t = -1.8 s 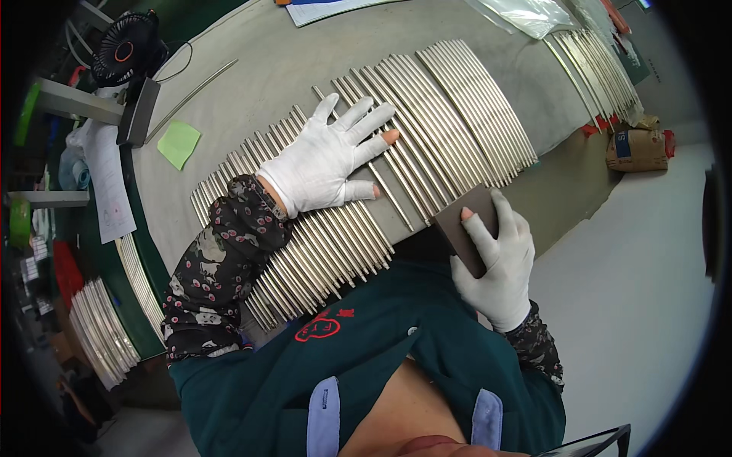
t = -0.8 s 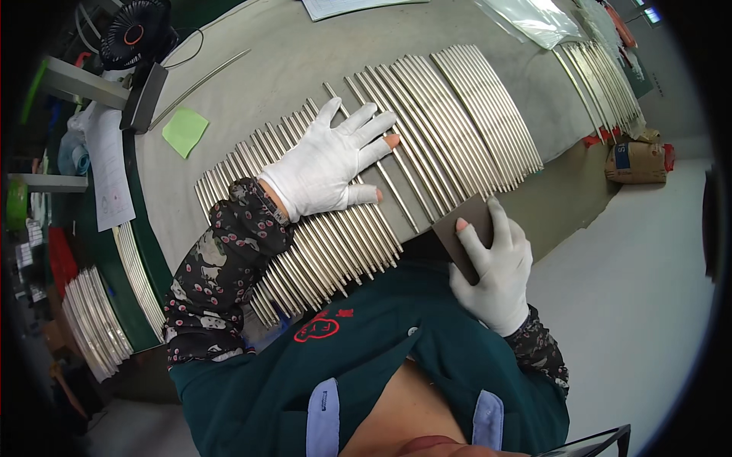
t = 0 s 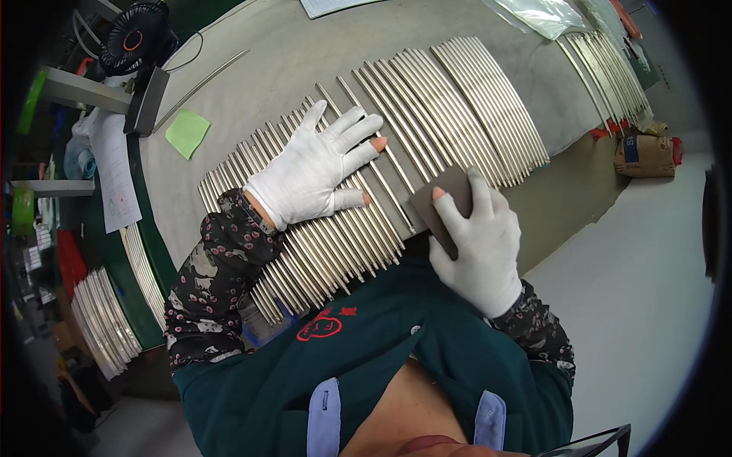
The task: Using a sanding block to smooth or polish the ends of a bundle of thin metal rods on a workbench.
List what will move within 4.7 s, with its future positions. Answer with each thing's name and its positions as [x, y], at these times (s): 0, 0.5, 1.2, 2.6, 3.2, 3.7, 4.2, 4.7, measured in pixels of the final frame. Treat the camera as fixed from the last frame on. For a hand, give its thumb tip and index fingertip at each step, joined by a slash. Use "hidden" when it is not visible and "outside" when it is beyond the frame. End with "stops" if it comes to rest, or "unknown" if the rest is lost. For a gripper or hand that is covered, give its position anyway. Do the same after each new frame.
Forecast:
dark brown sanding block: [444, 210] [460, 230] [409, 184] [463, 222] [438, 196] [468, 222] [406, 177] [517, 217]
left hand: [370, 210]/[384, 140] [372, 205]/[389, 136] [361, 212]/[373, 144] [363, 183]/[381, 121] [365, 185]/[378, 125] [374, 184]/[384, 113] [361, 198]/[375, 129] [396, 167]/[409, 113]
right hand: [441, 238]/[439, 192] [456, 261]/[456, 217] [411, 213]/[405, 168] [455, 252]/[458, 206] [435, 226]/[434, 179] [462, 253]/[463, 207] [410, 205]/[404, 163] [502, 243]/[520, 199]

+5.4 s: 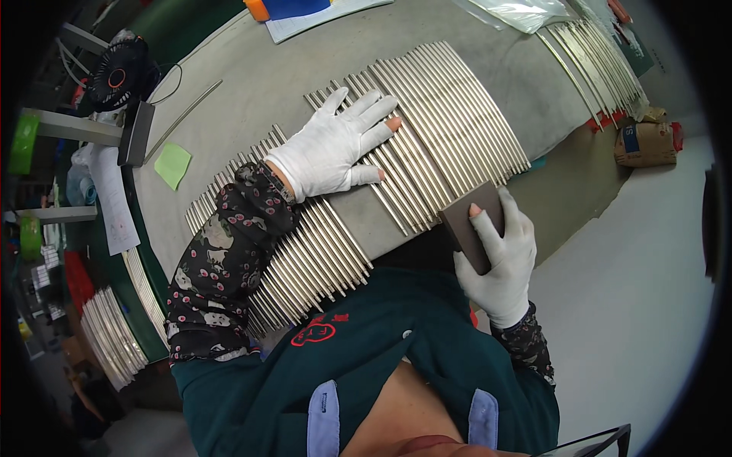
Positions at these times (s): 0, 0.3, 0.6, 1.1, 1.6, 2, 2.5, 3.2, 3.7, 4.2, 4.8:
dark brown sanding block: [475, 225] [470, 223] [467, 222] [464, 217] [443, 186] [493, 239] [465, 232] [421, 182] [473, 237] [443, 195] [470, 234]
right hand: [466, 254]/[473, 208] [461, 253]/[467, 207] [460, 251]/[466, 205] [456, 246]/[460, 199] [441, 212]/[439, 168] [485, 266]/[493, 223] [459, 262]/[461, 216] [420, 211]/[418, 166] [470, 264]/[469, 218] [438, 224]/[439, 177] [464, 260]/[462, 215]

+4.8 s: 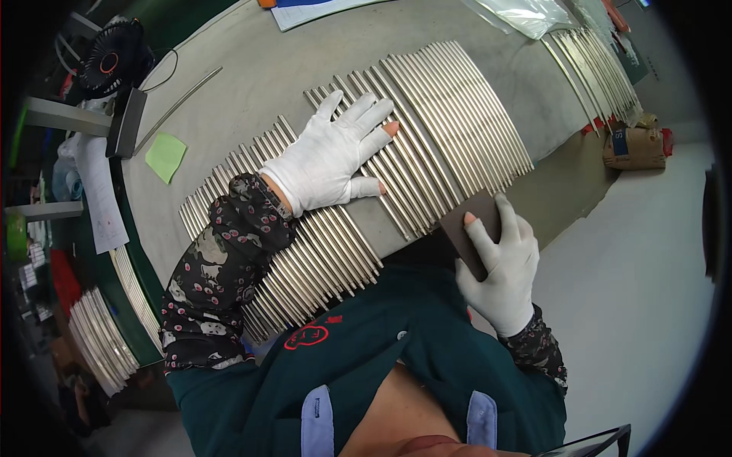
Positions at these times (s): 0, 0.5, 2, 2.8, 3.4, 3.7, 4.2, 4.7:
dark brown sanding block: [474, 233] [435, 186] [487, 230] [456, 230] [497, 209] [541, 220] [537, 198] [506, 148]
large batch of thin metal rods: [430, 130] [427, 131] [431, 132] hidden hidden [443, 126] [451, 121] [442, 119]
left hand: [386, 195]/[391, 122] [377, 199]/[386, 123] [367, 202]/[385, 131] unknown
right hand: [466, 259]/[467, 214] [433, 217]/[435, 170] [475, 254]/[489, 211] [448, 259]/[455, 213] [484, 233]/[503, 193] [527, 233]/[551, 203] [523, 219]/[543, 183] [500, 172]/[507, 133]

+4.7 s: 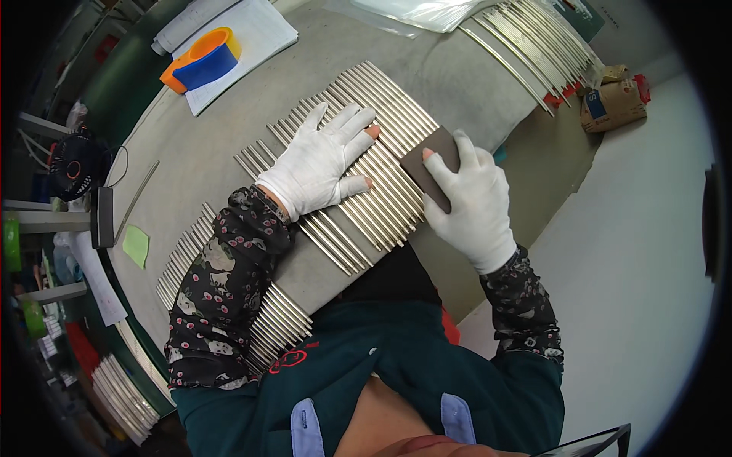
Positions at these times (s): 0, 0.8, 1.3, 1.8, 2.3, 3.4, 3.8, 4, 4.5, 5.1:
dark brown sanding block: [433, 169] [487, 234] [487, 233] [485, 234] [483, 236] [450, 231] [472, 230] [474, 222] [477, 231] [470, 231]
large batch of thin metal rods: [358, 158] [361, 161] [366, 157] [378, 153] [378, 147] [382, 142] [375, 154] stops
small batch of thin metal rods: [240, 282] [240, 282] [240, 282] [240, 282] [240, 282] [240, 282] [240, 282] [247, 279] [284, 240] [301, 225]
left hand: [374, 189]/[376, 126] [378, 179]/[377, 120] [396, 159]/[393, 108] [319, 215]/[331, 144] [353, 183]/[362, 120] [365, 165]/[364, 109] [257, 298]/[253, 228] [259, 308]/[256, 250] [331, 229]/[333, 159] [278, 174]/[275, 120]
right hand: [433, 195]/[430, 153] [483, 256]/[488, 216] [482, 254]/[487, 216] unknown

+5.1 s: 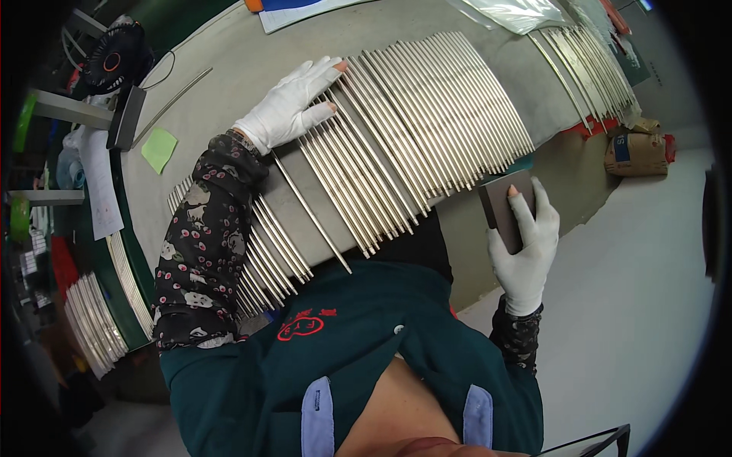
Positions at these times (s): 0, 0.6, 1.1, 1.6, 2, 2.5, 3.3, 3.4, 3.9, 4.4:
dark brown sanding block: [508, 209] [492, 212] [465, 211] [467, 243] [430, 252] [441, 250] [402, 212] [421, 241] [448, 260] [439, 251]
left hand: [335, 111]/[343, 62] [348, 97]/[352, 49] [367, 145]/[380, 90] [364, 143]/[377, 88] [352, 150]/[364, 93] [347, 142]/[362, 93] [358, 145]/[367, 90] unknown
right hand: [498, 231]/[513, 189] [479, 232]/[496, 193] [458, 237]/[464, 192] [462, 270]/[464, 227] [425, 280]/[424, 237] [433, 280]/[438, 236] [399, 239]/[396, 193] [412, 259]/[411, 217] [437, 284]/[443, 245] [430, 278]/[436, 237]

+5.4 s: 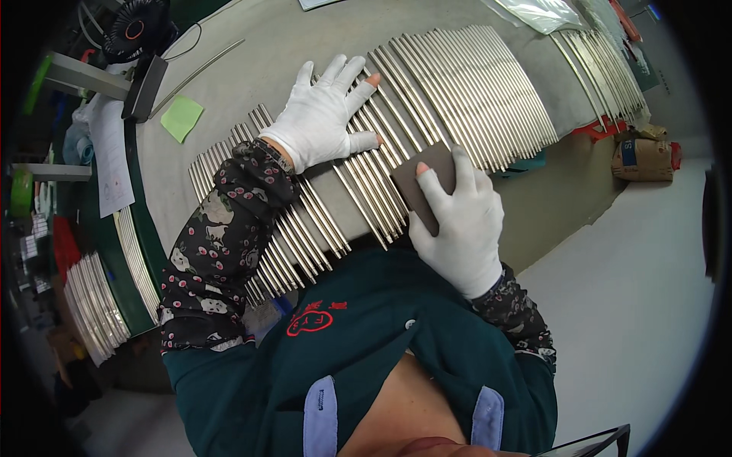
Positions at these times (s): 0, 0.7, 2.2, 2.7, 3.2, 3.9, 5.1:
dark brown sanding block: [426, 186] [421, 171] [482, 208] [456, 220] [446, 215] [466, 221] [440, 165]
left hand: [371, 140]/[370, 76] [379, 135]/[375, 73] [380, 121]/[357, 64] [364, 126]/[342, 70] [372, 125]/[351, 70] unknown
right hand: [420, 214]/[423, 167] [419, 202]/[420, 155] [472, 236]/[483, 188] [450, 250]/[454, 202] [436, 232]/[434, 188] [460, 252]/[463, 204] [436, 192]/[441, 146]

